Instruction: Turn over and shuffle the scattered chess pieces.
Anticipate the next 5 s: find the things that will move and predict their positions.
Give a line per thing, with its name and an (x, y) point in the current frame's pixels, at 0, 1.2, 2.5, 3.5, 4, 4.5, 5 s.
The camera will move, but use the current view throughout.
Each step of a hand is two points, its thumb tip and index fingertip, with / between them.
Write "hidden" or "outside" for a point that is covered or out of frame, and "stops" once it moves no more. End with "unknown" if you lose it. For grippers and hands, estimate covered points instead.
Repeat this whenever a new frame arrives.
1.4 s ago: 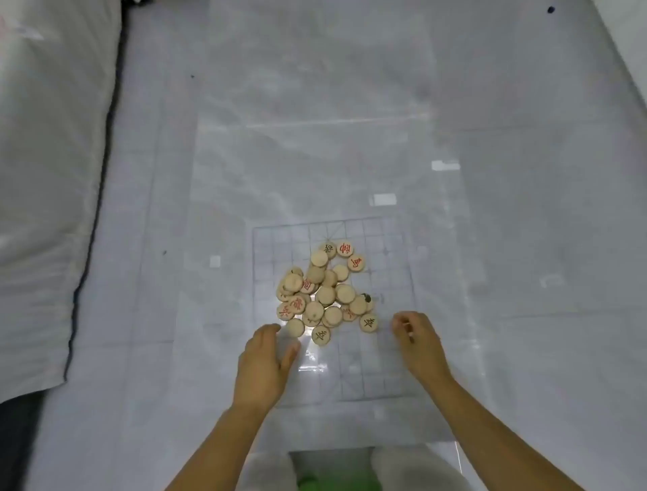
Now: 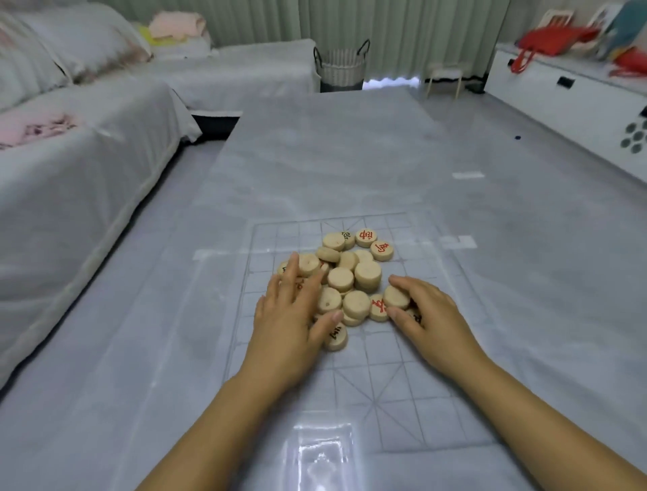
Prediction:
wooden chess piece, black 車: hidden (301, 331) (298, 364) stops
wooden chess piece, black 卒: (396, 297) (378, 345) (374, 354) stops
wooden chess piece, red 相: (368, 271) (368, 271) (368, 271) (412, 351) stops
wooden chess piece, red 仕: (329, 300) (329, 300) (329, 300) (329, 300) (328, 298) (310, 300) (291, 331)
left hand: (339, 313)/(325, 264) (307, 336)/(298, 307) (289, 331)/(293, 337) (301, 338)/(295, 337) (329, 300)/(331, 267) (324, 304)/(307, 289) (293, 343)/(293, 315)
right hand: (386, 306)/(386, 275) (365, 356)/(371, 336) (364, 347)/(371, 311) (399, 366)/(395, 329) (401, 367)/(403, 335) stops

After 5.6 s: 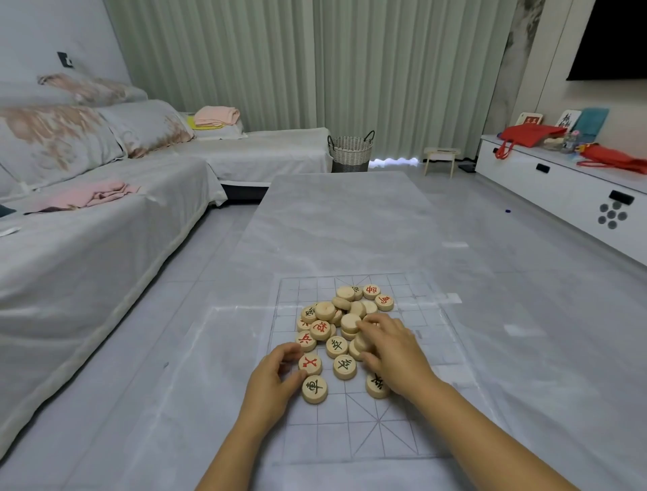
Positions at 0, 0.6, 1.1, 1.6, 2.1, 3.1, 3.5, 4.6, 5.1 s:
wooden chess piece, red 兵: (363, 341) (437, 342) stops
wooden chess piece, black 炮: hidden (360, 347) (360, 347) (403, 358) (448, 370) (444, 371) stops
wooden chess piece, red 馬: (325, 311) (325, 311) (325, 311) (325, 311) (325, 311) (283, 358) (288, 360) stops
wooden chess piece, red 兵: (351, 323) (351, 323) (351, 323) (351, 323) (351, 323) (351, 323) (373, 323) (433, 322) (433, 322)
left hand: (306, 370)/(304, 345) (305, 371)/(307, 349) (308, 371)/(306, 347) (308, 372)/(306, 349) (316, 350)/(314, 333) (292, 364)/(287, 348) (290, 364)/(279, 333) (289, 368)/(283, 345) (285, 371)/(286, 342)
right hand: (358, 345)/(353, 317) (429, 343)/(437, 334) (427, 341)/(436, 320) (360, 328)/(365, 327) (452, 363)/(450, 361) (427, 351)/(429, 336) (341, 319)/(338, 301) (439, 311)/(438, 317) (425, 310)/(421, 303)

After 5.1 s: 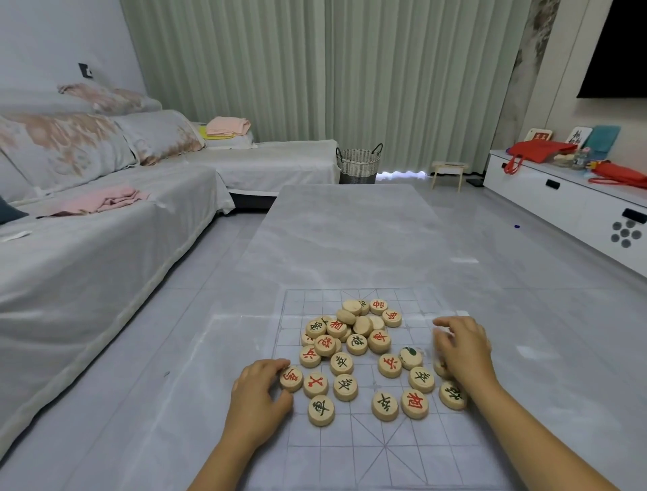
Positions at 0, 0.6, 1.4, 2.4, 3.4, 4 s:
wooden chess piece, red 仕: (346, 317) (346, 317) (341, 420) (357, 434) (355, 427) (355, 427)
wooden chess piece, black 將: (362, 325) (363, 322) (417, 403) (407, 427) stops
wooden chess piece, black 馬: (376, 322) (376, 322) (376, 322) (376, 322) hidden (450, 413)
left hand: (289, 388)/(290, 356) (339, 312)/(332, 297) (359, 441)/(352, 410) (354, 417)/(349, 412) (340, 414)/(330, 407) (324, 337)/(318, 318)
right hand: (434, 328)/(430, 320) (363, 315)/(365, 312) (413, 417)/(416, 407) (404, 441)/(403, 419) (370, 322)/(376, 311) (439, 436)/(439, 409)

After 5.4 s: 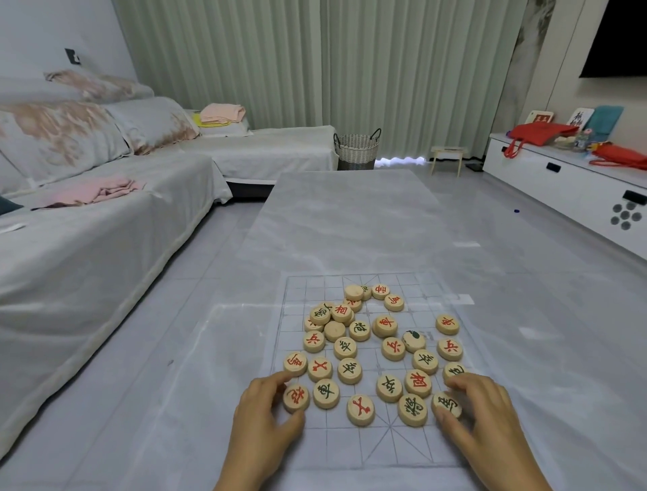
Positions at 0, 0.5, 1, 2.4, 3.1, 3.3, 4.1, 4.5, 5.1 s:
wooden chess piece, red 相: (342, 313) (340, 310) (414, 313) stops
wooden chess piece, black 象: (320, 314) (320, 314) (320, 314) (283, 336) stops
wooden chess piece, black 卒: (354, 292) (354, 292) (354, 292) (354, 292) (354, 292) (372, 299) (461, 336) (466, 335) (489, 405)
wooden chess piece, black 馬: (335, 330) (335, 330) (335, 330) (335, 330) (335, 330) (335, 330) (335, 329) (328, 315) (327, 424)
left hand: (304, 408)/(299, 374) (301, 400)/(293, 377) (298, 402)/(291, 380) (286, 342)/(271, 315) (285, 342)/(279, 319) (277, 340)/(276, 321) (325, 321)/(326, 306) (335, 316)/(335, 297) (339, 445)/(331, 415)
right hand: (432, 412)/(434, 388) (334, 311)/(343, 296) (410, 314)/(414, 306) (461, 322)/(462, 325) (377, 294)/(369, 279) (357, 293)/(343, 279) (452, 339)/(460, 328) (458, 339)/(464, 322) (483, 411)/(487, 383)

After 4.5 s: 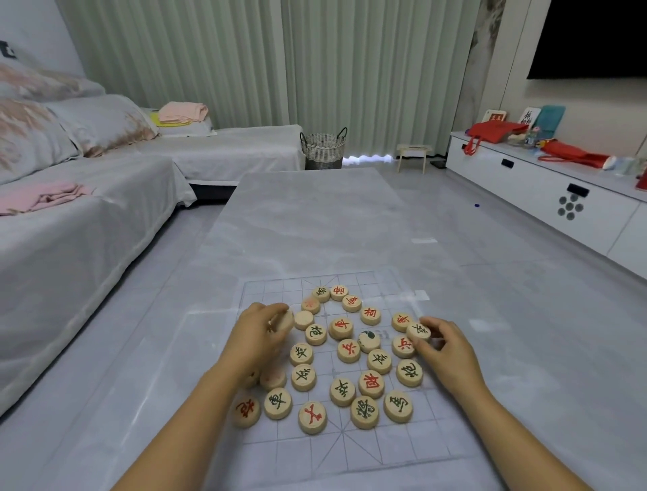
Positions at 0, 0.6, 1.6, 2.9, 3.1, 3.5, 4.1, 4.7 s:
wooden chess piece, black 卒: (419, 332) (439, 399) hidden (427, 397) stops
wooden chess piece, black 馬: (283, 321) (274, 437) (282, 433) stops
wooden chess piece, red 炮: (303, 319) (303, 319) (299, 316) (418, 365) (442, 374) (442, 374) hidden hidden
wooden chess piece, red 車: (341, 327) (341, 327) (341, 327) (341, 327) (341, 327) (332, 349) (322, 367) (322, 367)
left hand: (289, 322)/(289, 302) (284, 460)/(277, 428) (231, 397)/(233, 392) (235, 404)/(239, 408) stops
right hand: (411, 336)/(418, 318) (433, 407)/(437, 378) (296, 315)/(306, 298) (432, 358)/(435, 341) (361, 332)/(366, 311) (326, 346)/(332, 325) (362, 312)/(360, 311) (368, 329)/(368, 321)

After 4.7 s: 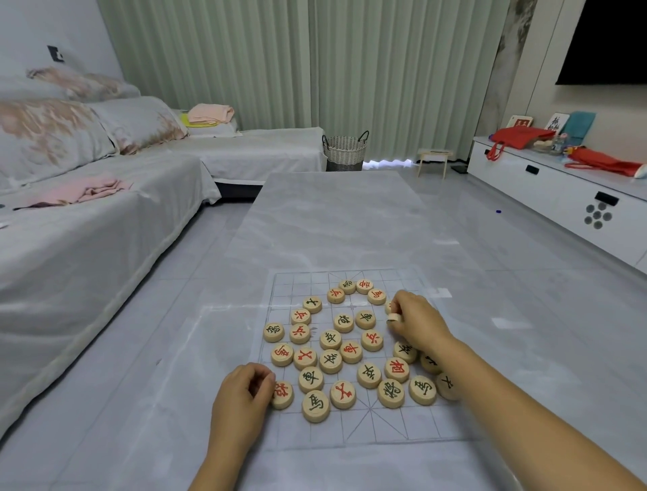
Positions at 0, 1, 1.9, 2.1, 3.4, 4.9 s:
wooden chess piece, red 相: (396, 370) (396, 370) (396, 370) (397, 368) (373, 419) (373, 419)
wooden chess piece, red 炮: (281, 394) (281, 394) (281, 394) (281, 394) (282, 392) (319, 445)
wooden chess piece, red 炮: hidden (469, 370) (455, 351) (460, 350) (451, 348) (400, 420)
left hand: (271, 375)/(274, 380) (269, 377)/(274, 382) (270, 376)/(276, 381) (271, 376)/(277, 380) (284, 386)/(279, 360) (305, 347)/(306, 328)
right hand: (393, 320)/(395, 312) (482, 352)/(470, 337) (454, 350)/(458, 331) (411, 362)/(404, 343) (448, 347)/(443, 332) (364, 342)/(359, 318)

